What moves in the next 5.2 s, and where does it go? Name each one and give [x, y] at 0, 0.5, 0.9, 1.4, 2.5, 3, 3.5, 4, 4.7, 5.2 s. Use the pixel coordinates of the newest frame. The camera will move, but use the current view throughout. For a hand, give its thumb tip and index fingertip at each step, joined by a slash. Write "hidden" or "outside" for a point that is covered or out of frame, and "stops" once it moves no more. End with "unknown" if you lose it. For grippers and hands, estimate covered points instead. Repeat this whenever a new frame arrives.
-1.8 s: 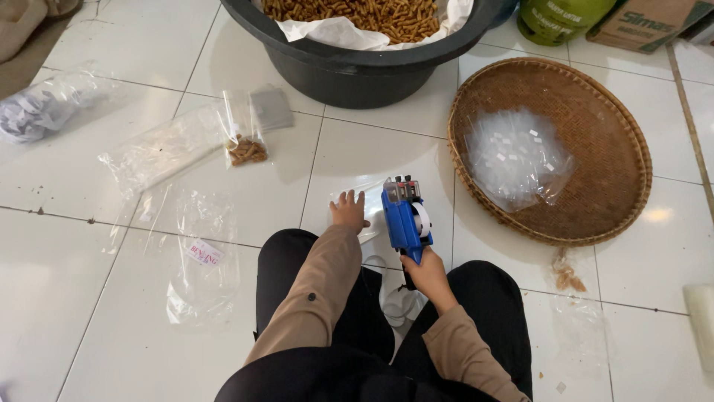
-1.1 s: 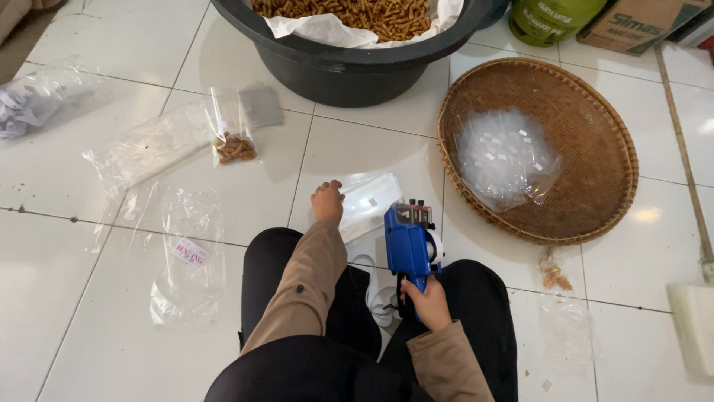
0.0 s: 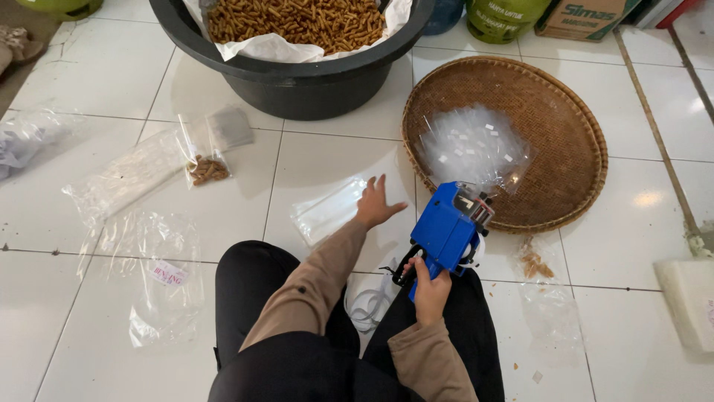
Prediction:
blue price label gun: [450, 231] [386, 234] [361, 219] [377, 254] [471, 227] [423, 219] [383, 226] [362, 224] [394, 236] [402, 229]
small clear plastic bag: [332, 210] [332, 210] [332, 210] [332, 210] [440, 154] hidden hidden hidden hidden hidden
left hand: [410, 206]/[382, 170] [334, 246]/[327, 189] [336, 233]/[324, 191] [333, 222]/[314, 194] [408, 153]/[403, 161] [343, 216]/[333, 187] [337, 230]/[326, 192] [339, 239]/[333, 201] [306, 200]/[307, 201] [295, 193]/[299, 191]
right hand: [420, 259]/[420, 256] [378, 274]/[383, 280] [361, 254]/[374, 247] [379, 289]/[383, 285] [430, 250]/[434, 246] [399, 255]/[399, 250] [381, 263]/[384, 262] [366, 257]/[377, 249] [388, 273]/[390, 270] [392, 261]/[392, 261]

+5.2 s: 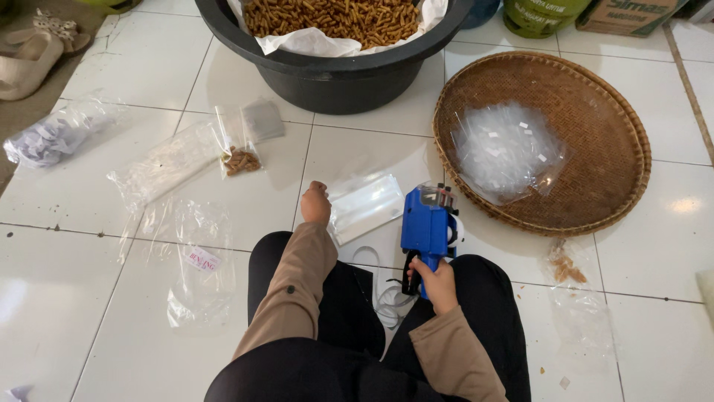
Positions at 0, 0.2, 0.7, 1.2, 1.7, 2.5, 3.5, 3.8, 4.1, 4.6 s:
blue price label gun: [427, 227] [460, 221] [514, 228] [495, 223] [413, 223] [387, 229] [484, 218] [501, 225] [467, 216] [406, 223]
small clear plastic bag: [361, 203] [332, 170] [427, 156] [496, 145] hidden hidden hidden hidden hidden hidden
small clear plastic bag: hidden [361, 205] [361, 205] [361, 205] [361, 205] [361, 205] [411, 148] [488, 136] hidden hidden
left hand: [322, 187]/[325, 185] [312, 180]/[318, 184] [427, 174]/[430, 168] [386, 233]/[382, 178] [357, 216]/[346, 173] [358, 223]/[350, 190] [377, 162]/[381, 163] [451, 143]/[434, 146] [399, 190]/[385, 164] [358, 221]/[351, 186]
right hand: [416, 259]/[416, 258] [433, 248]/[434, 246] [469, 243]/[472, 239] [456, 243]/[461, 238] [407, 263]/[413, 265] [389, 262]/[401, 256] [446, 248]/[447, 243] [460, 247]/[459, 244] [437, 248]/[437, 246] [404, 261]/[416, 261]

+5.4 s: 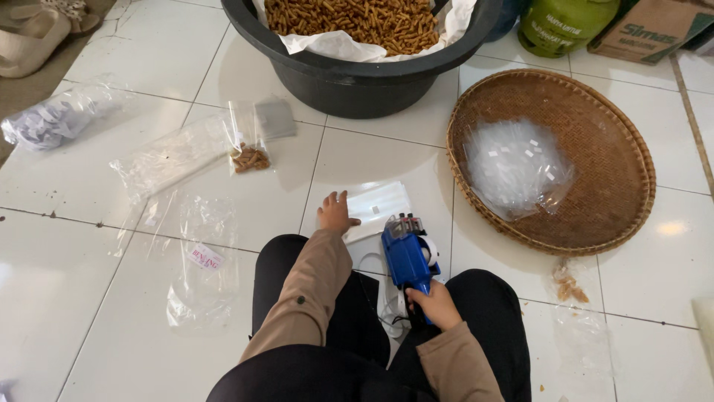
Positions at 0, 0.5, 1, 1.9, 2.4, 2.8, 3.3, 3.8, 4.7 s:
blue price label gun: [408, 255] [434, 233] [490, 229] [396, 229] [394, 243] [428, 237] [483, 218] [473, 219] [387, 228]
small clear plastic bag: [373, 210] [372, 210] [473, 153] hidden hidden hidden hidden hidden hidden
small clear plastic bag: hidden hidden [368, 212] [368, 212] [368, 212] [369, 211] [396, 156] [510, 159] hidden
left hand: [361, 223]/[345, 188] [337, 187]/[338, 188] [440, 159]/[433, 156] [360, 232]/[353, 195] [361, 232]/[353, 194] [340, 208]/[333, 196] [365, 167]/[369, 162] [421, 163]/[400, 134] [359, 227]/[355, 202]
right hand: [408, 289]/[410, 290] [423, 267]/[421, 265] [456, 256]/[455, 251] [397, 264]/[407, 258] [398, 279]/[408, 273] [421, 270]/[420, 271] [448, 248]/[450, 245] [443, 251]/[443, 253] [391, 262]/[405, 256]

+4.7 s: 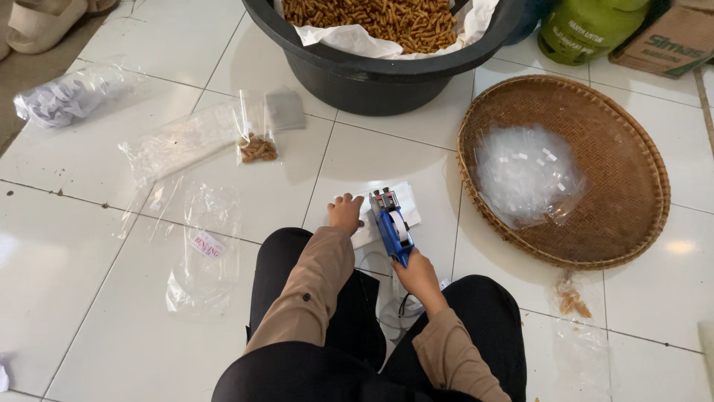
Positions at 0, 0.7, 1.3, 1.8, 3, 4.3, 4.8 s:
blue price label gun: [392, 228] [467, 230] [497, 231] [424, 224] [440, 237] [440, 234] [451, 224]
small clear plastic bag: [373, 213] [383, 176] [517, 163] hidden hidden hidden hidden
small clear plastic bag: hidden [379, 212] [379, 212] [379, 212] [379, 212] [380, 211] [375, 172]
left hand: [363, 224]/[361, 200] [359, 176]/[365, 177] [423, 195]/[411, 162] [366, 245]/[357, 194] [364, 221]/[346, 188] [342, 189]/[340, 191] [344, 174]/[347, 173]
right hand: [394, 262]/[408, 257] [444, 258]/[444, 256] [457, 254]/[461, 254] [413, 260]/[421, 261] [427, 271]/[427, 271] [428, 263]/[426, 264] [430, 254]/[431, 253]

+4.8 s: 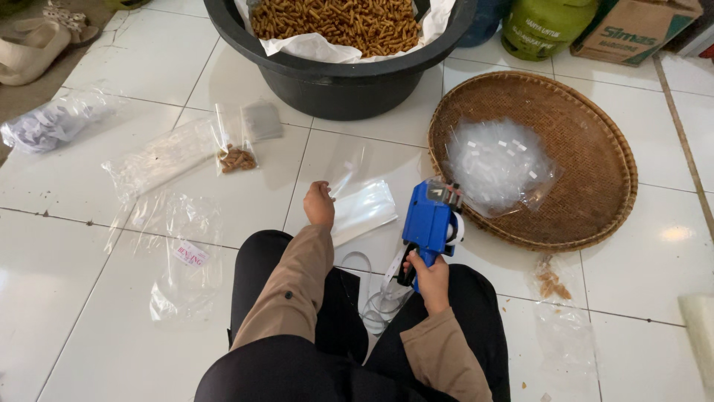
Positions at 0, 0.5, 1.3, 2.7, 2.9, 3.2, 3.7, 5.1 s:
blue price label gun: [432, 221] [488, 225] [400, 226] [454, 224] [479, 230] [474, 227] [408, 225] [431, 228]
small clear plastic bag: [346, 173] [454, 150] hidden hidden hidden hidden hidden hidden
small clear plastic bag: [361, 213] [361, 213] [361, 213] [367, 174] [428, 160] [490, 155] hidden hidden
left hand: [324, 181]/[328, 180] [426, 158]/[428, 160] [342, 227]/[331, 199] [346, 182]/[350, 181] [410, 172]/[405, 162] [438, 170]/[416, 152] [346, 233]/[336, 200] [327, 188]/[331, 184]
right hand: [413, 252]/[414, 251] [447, 245]/[453, 242] [392, 264]/[400, 267] [426, 254]/[428, 252] [442, 251]/[445, 249] [440, 251]/[442, 248] [396, 263]/[402, 266] [416, 256]/[415, 255]

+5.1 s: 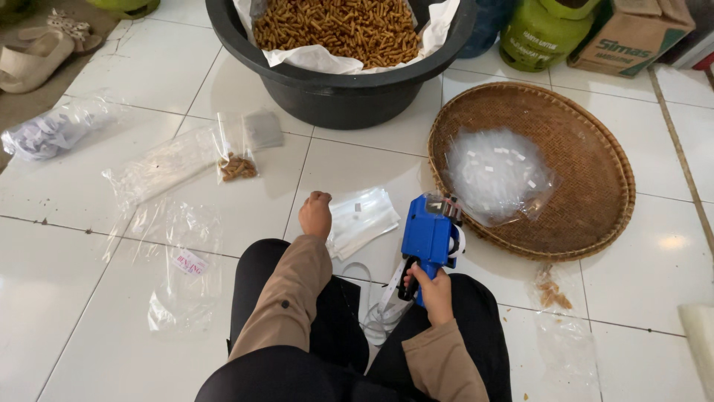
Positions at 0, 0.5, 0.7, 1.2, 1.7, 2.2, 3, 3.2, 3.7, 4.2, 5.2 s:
blue price label gun: [431, 237] [491, 234] [478, 231] [414, 230] [380, 231] [402, 260] [483, 234] [482, 235] [417, 233] [384, 233] [421, 247]
small clear plastic bag: [359, 216] [454, 165] [490, 165] hidden hidden hidden hidden hidden hidden hidden hidden
small clear plastic bag: hidden [355, 218] [355, 218] [355, 218] [355, 218] [355, 218] [433, 182] [489, 165] hidden hidden hidden
left hand: [327, 197]/[330, 193] [429, 168]/[428, 172] [442, 190]/[419, 170] [353, 252]/[350, 198] [357, 236]/[349, 201] [350, 227]/[339, 196] [434, 179]/[409, 175] [448, 174]/[418, 178] [351, 234]/[343, 195] [359, 243]/[354, 209] [376, 239]/[372, 210]
right hand: [415, 265]/[415, 264] [450, 256]/[454, 253] [441, 256]/[445, 253] [403, 269]/[406, 273] [378, 265]/[388, 261] [399, 294]/[402, 295] [445, 259]/[444, 257] [446, 260]/[445, 258] [400, 271]/[404, 281] [382, 269]/[393, 265] [409, 280]/[410, 280]

